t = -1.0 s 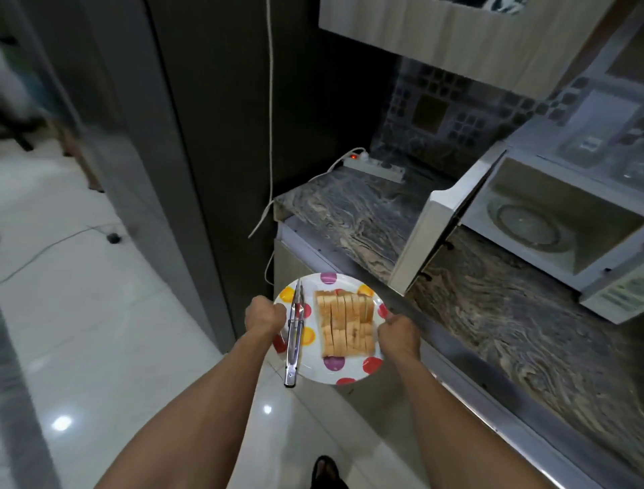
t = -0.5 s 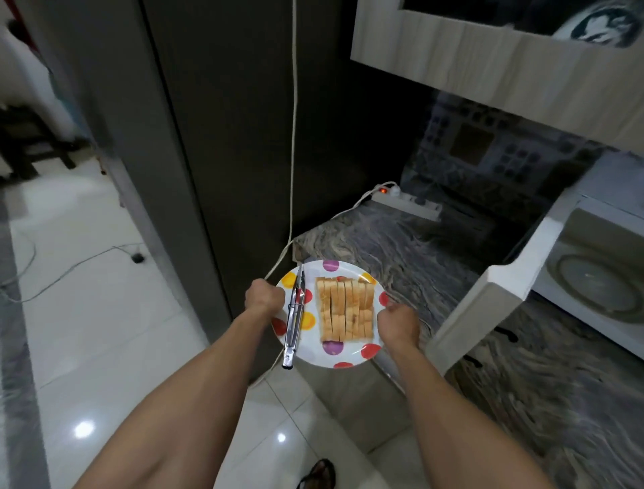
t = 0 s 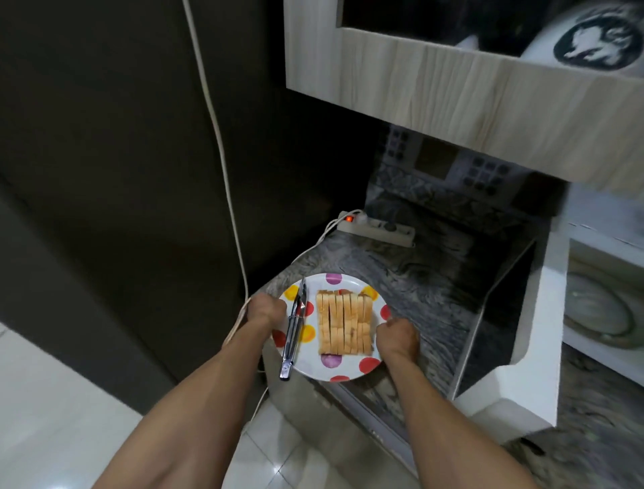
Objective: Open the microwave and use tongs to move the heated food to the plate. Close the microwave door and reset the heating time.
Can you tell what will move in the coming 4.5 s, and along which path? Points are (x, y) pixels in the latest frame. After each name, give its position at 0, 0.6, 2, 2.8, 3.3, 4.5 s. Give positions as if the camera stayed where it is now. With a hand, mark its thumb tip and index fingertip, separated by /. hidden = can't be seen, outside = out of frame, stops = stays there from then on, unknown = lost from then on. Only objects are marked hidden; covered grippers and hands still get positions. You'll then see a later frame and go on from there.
white polka-dot plate: (331, 327) (350, 304) (349, 296) stops
stack of bread slices: (344, 324) (363, 305) hidden (352, 294) stops
metal tongs: (294, 330) (319, 298) hidden (326, 278) stops
white microwave door with dark window: (513, 328) (513, 328) (495, 337) (592, 358) (609, 336) (624, 316)
left hand: (278, 305)/(276, 307) (314, 273)/(304, 270) (486, 326)/(559, 280) outside outside outside
right hand: (386, 326)/(389, 329) (402, 305)/(404, 322) (495, 362)/(576, 352) outside outside outside

